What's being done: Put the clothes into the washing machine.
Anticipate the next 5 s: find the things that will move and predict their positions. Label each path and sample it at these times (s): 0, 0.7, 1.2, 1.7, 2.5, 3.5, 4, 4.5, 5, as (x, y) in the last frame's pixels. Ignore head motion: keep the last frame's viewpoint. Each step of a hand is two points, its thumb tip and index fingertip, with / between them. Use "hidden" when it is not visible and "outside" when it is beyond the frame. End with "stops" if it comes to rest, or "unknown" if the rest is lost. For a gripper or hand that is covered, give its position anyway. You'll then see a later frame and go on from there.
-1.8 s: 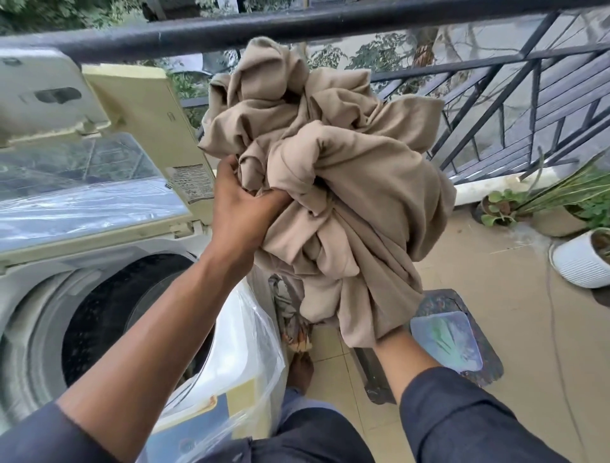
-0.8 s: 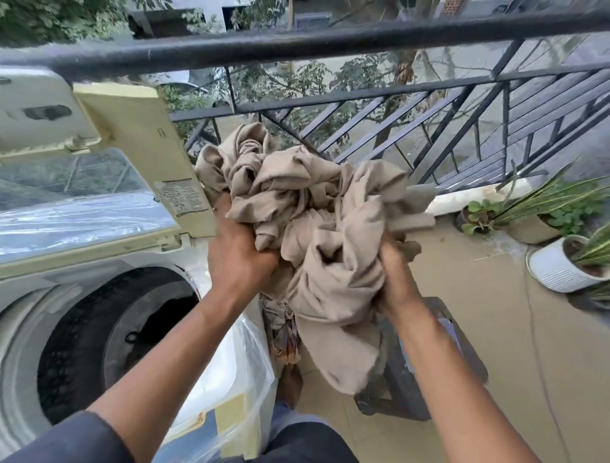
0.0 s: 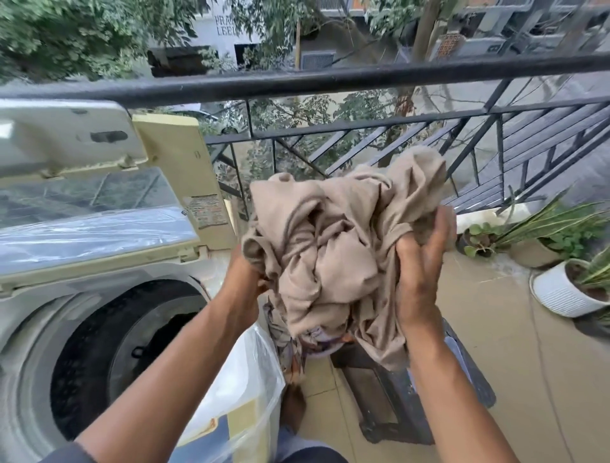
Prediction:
beige cloth: (343, 248) (206, 274) (41, 331) (151, 344) (142, 365) (162, 339) stops
purple, cream and orange patterned sheet: (297, 346) (297, 346) (297, 346) (297, 346) (297, 346) (297, 346) (297, 346) (321, 267) (335, 242)
left hand: (280, 232)/(298, 245) (68, 293)/(87, 285) outside (64, 369)/(86, 335) (89, 378)/(102, 358) (292, 286)/(302, 284) (309, 301)/(312, 301) (295, 306)/(297, 306) (309, 270)/(300, 272)
right hand: (400, 229)/(424, 202) (99, 345)/(131, 242) outside (118, 381)/(132, 344) (113, 373)/(129, 350) (325, 315)/(320, 311) (310, 322)/(311, 325) (309, 306)/(313, 307) (320, 281)/(318, 284)

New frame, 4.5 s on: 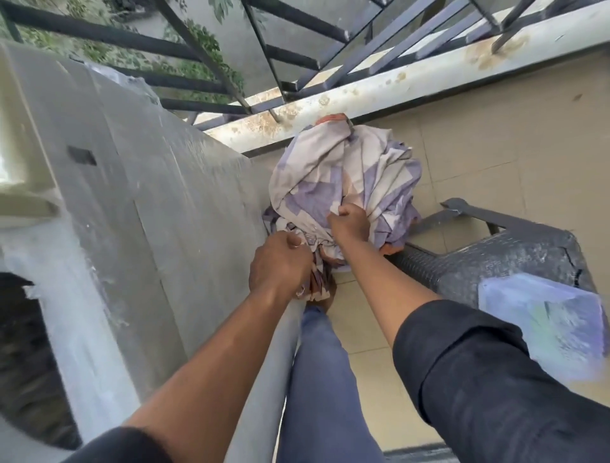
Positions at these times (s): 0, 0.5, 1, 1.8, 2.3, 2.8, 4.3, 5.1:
purple, cream and orange patterned sheet: (341, 196) (352, 209) (326, 288) outside outside hidden hidden hidden
left hand: (298, 249)/(303, 243) (311, 206)/(297, 198) (291, 186)/(284, 206) unknown
right hand: (331, 217)/(336, 222) (339, 228)/(334, 232) (417, 258)/(402, 296) unknown

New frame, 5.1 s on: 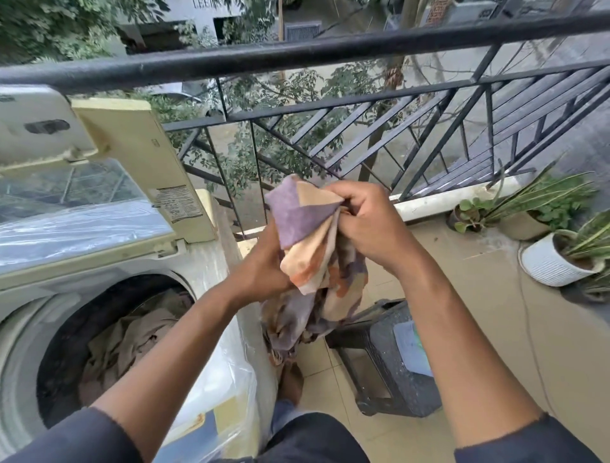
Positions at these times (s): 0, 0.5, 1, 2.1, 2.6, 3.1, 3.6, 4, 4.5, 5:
purple, cream and orange patterned sheet: (313, 263) (286, 244) (276, 245) (287, 246) (268, 214) (279, 234) (285, 245) (278, 234) (264, 205) (280, 235)
left hand: (321, 275)/(306, 229) (285, 210)/(277, 213) (264, 227)/(253, 228) (292, 231)/(269, 199) (269, 220)/(260, 198) (274, 216)/(251, 178) (307, 248)/(291, 211) (282, 207)/(259, 176) (255, 170)/(220, 142) (268, 203)/(242, 175)
right hand: (333, 216)/(311, 207) (344, 227)/(338, 195) (349, 268)/(345, 270) (354, 227)/(341, 205) (335, 274)/(339, 271) (368, 233)/(357, 230) (307, 199)/(295, 193) (343, 231)/(329, 209) (353, 255)/(344, 260) (349, 177)/(336, 176)

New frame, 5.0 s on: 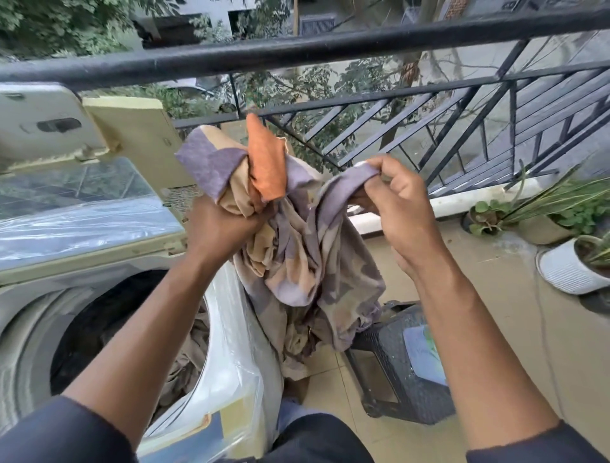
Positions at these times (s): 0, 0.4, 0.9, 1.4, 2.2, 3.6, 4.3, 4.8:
purple, cream and orange patterned sheet: (291, 239) (296, 250) (285, 241) (276, 224) (292, 230) (293, 236) (316, 231) (311, 248)
left hand: (279, 205)/(254, 175) (305, 247)/(300, 221) (278, 199)/(264, 177) (269, 180)/(247, 157) (268, 195)/(259, 189) (250, 189)/(236, 187) (281, 193)/(258, 174) (332, 242)/(317, 226)
right hand: (365, 181)/(351, 180) (324, 175)/(309, 165) (352, 239)/(342, 222) (364, 263)/(355, 263) (321, 170)/(302, 154) (396, 233)/(395, 235) (419, 160)/(392, 173) (309, 180)/(271, 191)

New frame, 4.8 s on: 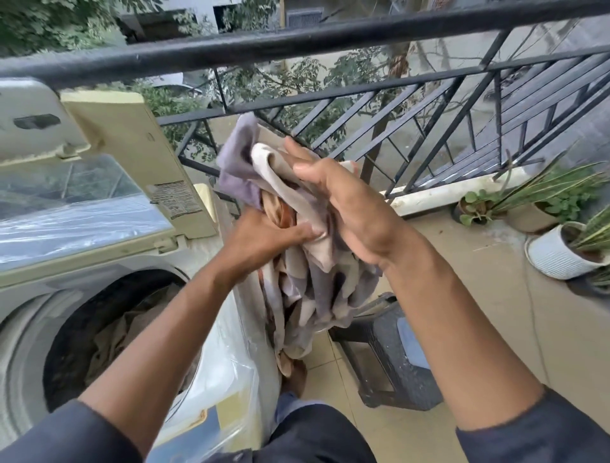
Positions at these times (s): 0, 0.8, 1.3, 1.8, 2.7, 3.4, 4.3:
purple, cream and orange patterned sheet: (300, 239) (301, 203) (297, 211) (326, 201) (318, 223) (313, 190) (322, 206)
left hand: (321, 232)/(306, 218) (282, 176)/(273, 170) (264, 180)/(260, 171) (280, 189)/(272, 173) (311, 195)/(285, 179) (278, 162)/(260, 147) (256, 172)/(225, 147)
right hand: (295, 171)/(256, 182) (361, 292)/(361, 272) (375, 254)/(366, 254) (424, 135)/(361, 127) (335, 200)/(304, 189) (307, 306)/(326, 310) (390, 208)/(378, 201)

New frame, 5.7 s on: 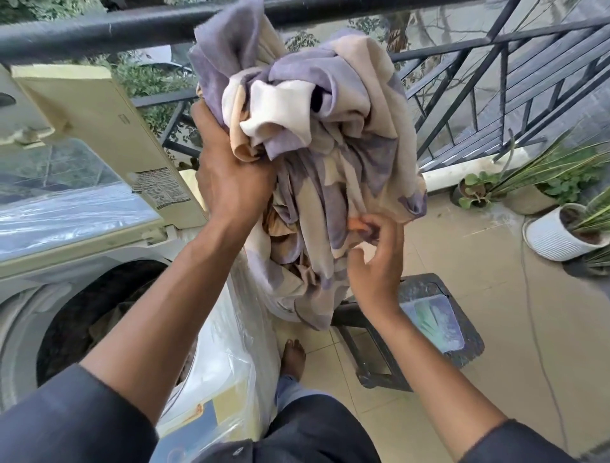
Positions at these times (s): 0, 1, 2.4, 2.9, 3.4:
purple, cream and orange patterned sheet: (315, 162) (300, 187) (313, 178) (312, 192) (312, 207)
left hand: (276, 133)/(227, 116) (266, 156)/(223, 134) (299, 150)/(258, 118) unknown
right hand: (357, 244)/(363, 218) (366, 207)/(347, 199) (401, 206)/(395, 204) unknown

